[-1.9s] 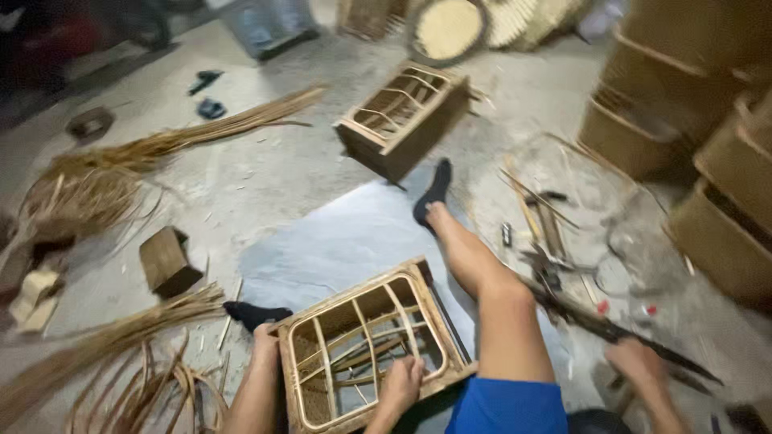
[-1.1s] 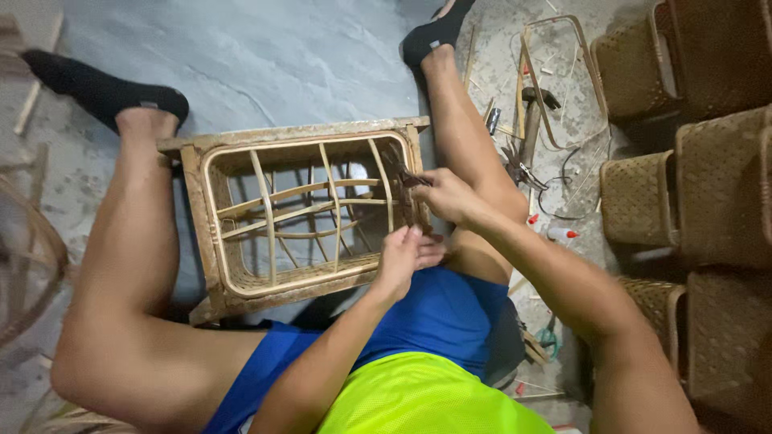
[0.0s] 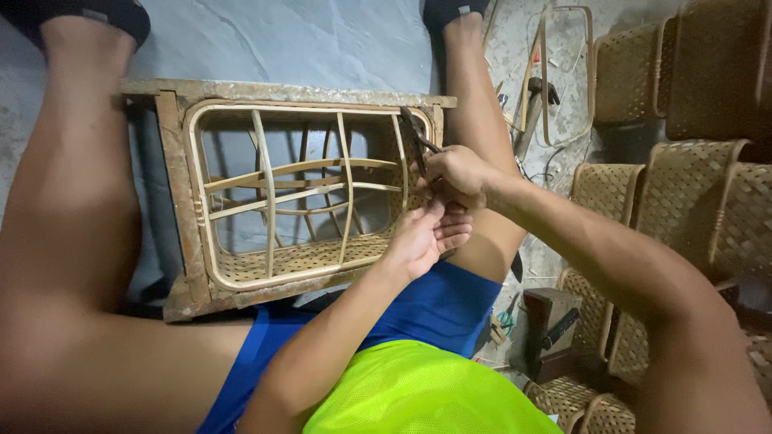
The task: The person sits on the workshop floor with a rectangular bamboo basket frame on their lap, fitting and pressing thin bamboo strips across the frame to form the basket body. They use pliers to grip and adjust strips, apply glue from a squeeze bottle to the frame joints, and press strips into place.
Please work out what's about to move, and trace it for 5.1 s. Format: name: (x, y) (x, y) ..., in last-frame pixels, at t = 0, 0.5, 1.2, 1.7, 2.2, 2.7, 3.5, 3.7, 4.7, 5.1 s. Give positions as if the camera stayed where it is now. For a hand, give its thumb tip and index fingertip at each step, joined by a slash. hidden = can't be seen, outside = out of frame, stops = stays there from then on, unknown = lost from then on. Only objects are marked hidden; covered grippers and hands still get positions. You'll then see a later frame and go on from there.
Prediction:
bamboo basket in rectangular wooden frame: (304, 195) (304, 195) (304, 195) (304, 195) (304, 195) (304, 195) (316, 179) (312, 181) (318, 199) (303, 184)
dark metal pliers: (420, 147) (417, 149) (403, 141) (309, 153) (247, 136) (244, 127) (351, 224) (353, 223) (505, 254) hidden
left hand: (439, 200)/(457, 209) (432, 211)/(447, 226) (422, 197)/(438, 208) (340, 219)/(364, 234) (285, 199)/(304, 203) (296, 190)/(320, 199) (192, 273)/(158, 248) (225, 271)/(166, 232) (206, 277)/(182, 243) (126, 133)/(120, 114)
right hand: (425, 173)/(417, 172) (429, 177)/(413, 177) (406, 164)/(400, 163) (335, 191)/(309, 180) (267, 161)/(255, 166) (262, 164)/(266, 168) (388, 248)/(343, 208) (388, 249)/(358, 209) (492, 265)/(510, 257) (481, 245)/(476, 232)

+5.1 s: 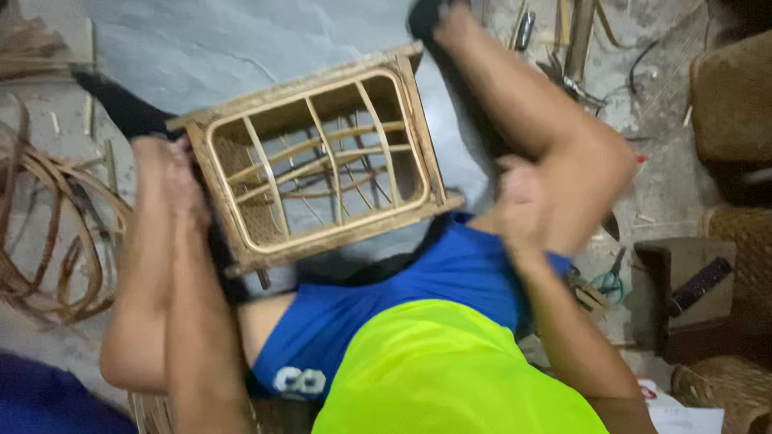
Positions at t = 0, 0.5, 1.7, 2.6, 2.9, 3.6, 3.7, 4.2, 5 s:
bamboo basket in rectangular wooden frame: (316, 160) (313, 142) (313, 142) (302, 134) (288, 140) (304, 120) (305, 117) (303, 110) (306, 120)
long dark wooden bar: hidden hidden hidden (534, 130) (449, 151) (327, 195) (345, 224) (258, 155) (205, 26)
left hand: (189, 152)/(191, 142) (91, 137)/(129, 127) (177, 131)/(161, 114) (271, 228)/(254, 197) (270, 230)/(246, 193) (255, 210)/(234, 181) stops
right hand: (515, 181)/(512, 168) (516, 115)/(482, 116) (557, 98)/(560, 94) (465, 163)/(470, 145) (397, 169)/(392, 149) (295, 220)/(279, 203) (291, 228)/(280, 215) (219, 197)/(202, 183) (218, 64)/(190, 44)

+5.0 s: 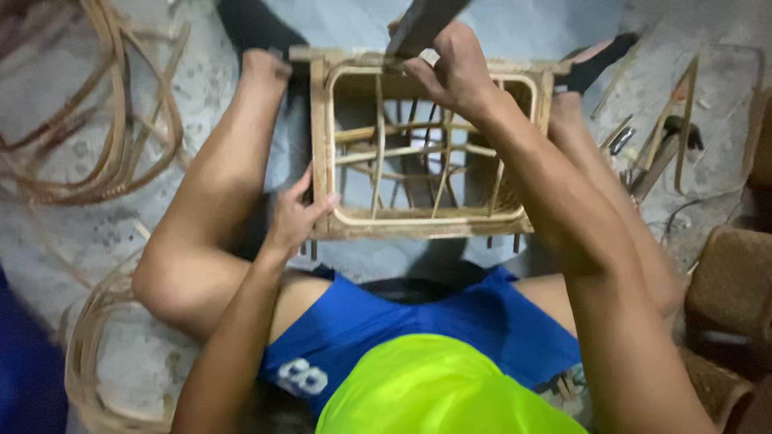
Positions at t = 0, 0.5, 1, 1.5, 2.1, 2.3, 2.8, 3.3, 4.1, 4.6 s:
bamboo basket in rectangular wooden frame: (428, 145) (417, 160) (419, 155) (429, 153) (442, 154) (453, 163) (453, 163) (420, 159) (429, 152) (429, 152)
long dark wooden bar: (422, 24) (566, 51) (597, 102) (671, 302) hidden hidden hidden hidden hidden hidden
left hand: (336, 196)/(319, 160) (333, 208)/(329, 183) (328, 211)/(325, 189) (314, 122)/(308, 107) (354, 103)/(342, 103) (344, 69)/(337, 71) (291, 149)/(269, 112) (420, 249)/(416, 230) (400, 62)/(413, 89) (407, 96)/(391, 76)
right hand: (404, 62)/(396, 31) (532, 78)/(535, 55) (579, 113)/(581, 96) (690, 280)/(695, 270) (537, 296)/(543, 294) (537, 297)/(542, 294) (557, 305)/(551, 302) (556, 301)/(556, 299) (551, 297)/(551, 295) (549, 297)/(545, 288)

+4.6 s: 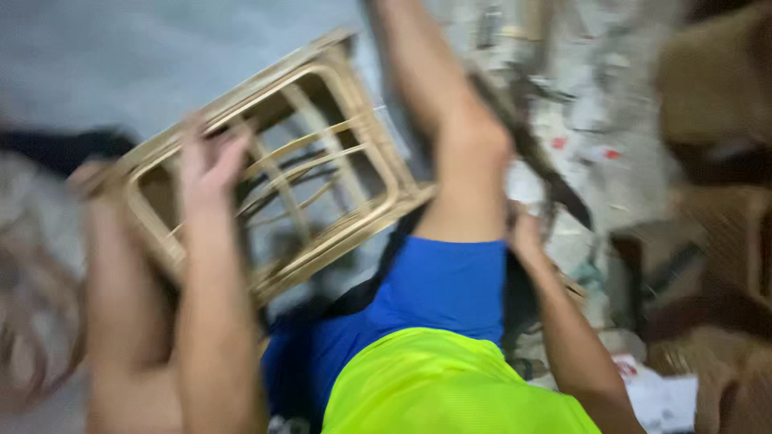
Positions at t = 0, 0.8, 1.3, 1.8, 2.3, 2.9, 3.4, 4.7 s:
glue squeeze bottle with red nozzle: (600, 153) (603, 155) (367, 132) (179, 182) (176, 189) (157, 199) (141, 211) (119, 166)
left hand: (213, 120)/(199, 106) (207, 258)/(201, 240) (153, 250)/(150, 235) (196, 272)/(190, 266) (72, 267)/(83, 282) (93, 264)/(89, 263) (89, 267)/(86, 265) (97, 269)/(98, 266)
right hand: (504, 206)/(499, 198) (590, 136)/(626, 124) (375, 145)/(382, 109) (192, 183)/(199, 168) (186, 186)/(199, 173) (168, 210)/(186, 176) (158, 215)/(154, 194) (136, 182)/(134, 160)

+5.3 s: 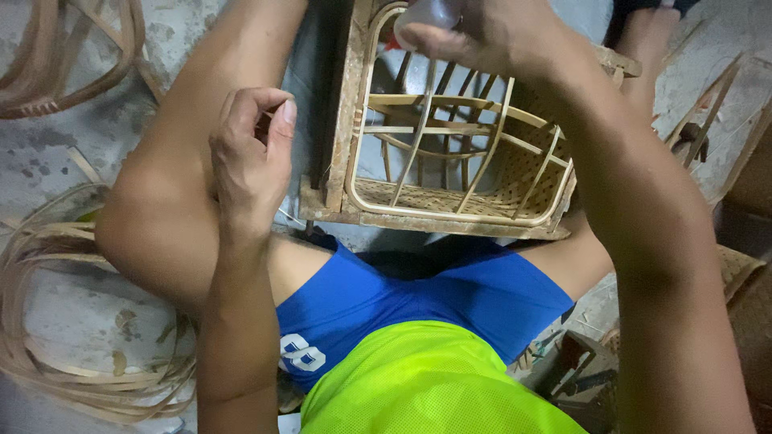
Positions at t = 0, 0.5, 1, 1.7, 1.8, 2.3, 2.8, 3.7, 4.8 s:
glue squeeze bottle with red nozzle: (425, 19) (444, 9) outside (501, 19) (517, 27) (518, 39) (541, 59) (573, 68) (626, 90)
left hand: (288, 102)/(283, 98) (286, 108)/(282, 103) (293, 109)/(285, 108) (289, 113)/(282, 109) (296, 114)/(286, 109) (294, 114)/(287, 111) (295, 118)/(288, 113) (295, 124)/(287, 117) (296, 131)/(290, 130)
right hand: (411, 41)/(415, 21) (436, 19)/(445, 4) (463, 0)/(483, 2) (487, 18)/outside (502, 25)/(520, 7) (509, 41)/(528, 27) (531, 56)/(554, 49) (562, 71)/(579, 60) (613, 82)/(632, 73)

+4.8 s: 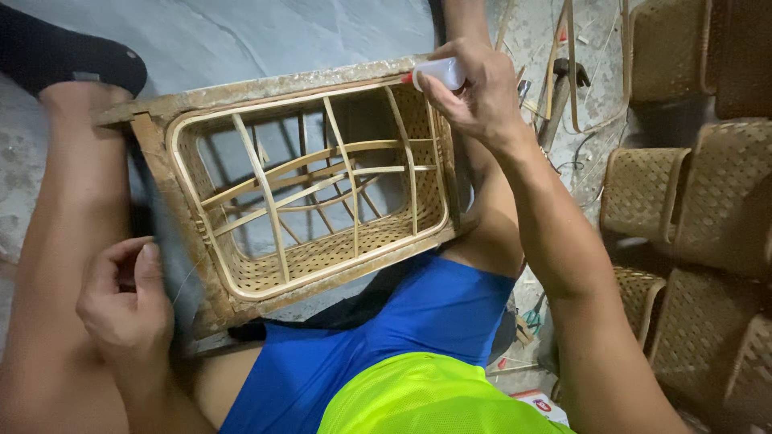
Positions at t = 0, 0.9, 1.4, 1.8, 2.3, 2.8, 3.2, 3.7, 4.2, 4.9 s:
glue squeeze bottle with red nozzle: (437, 75) (485, 79) (482, 86) (483, 91) (482, 122) (460, 124) (470, 135) (462, 141) (465, 159) (488, 179)
right hand: (420, 75)/(434, 59) (465, 77)/(481, 64) (462, 87)/(481, 80) (468, 91)/(479, 77) (464, 125)/(483, 114) (438, 130)/(459, 115) (445, 143)/(465, 127) (442, 151)/(464, 134) (446, 167)/(466, 154) (471, 190)/(478, 167)

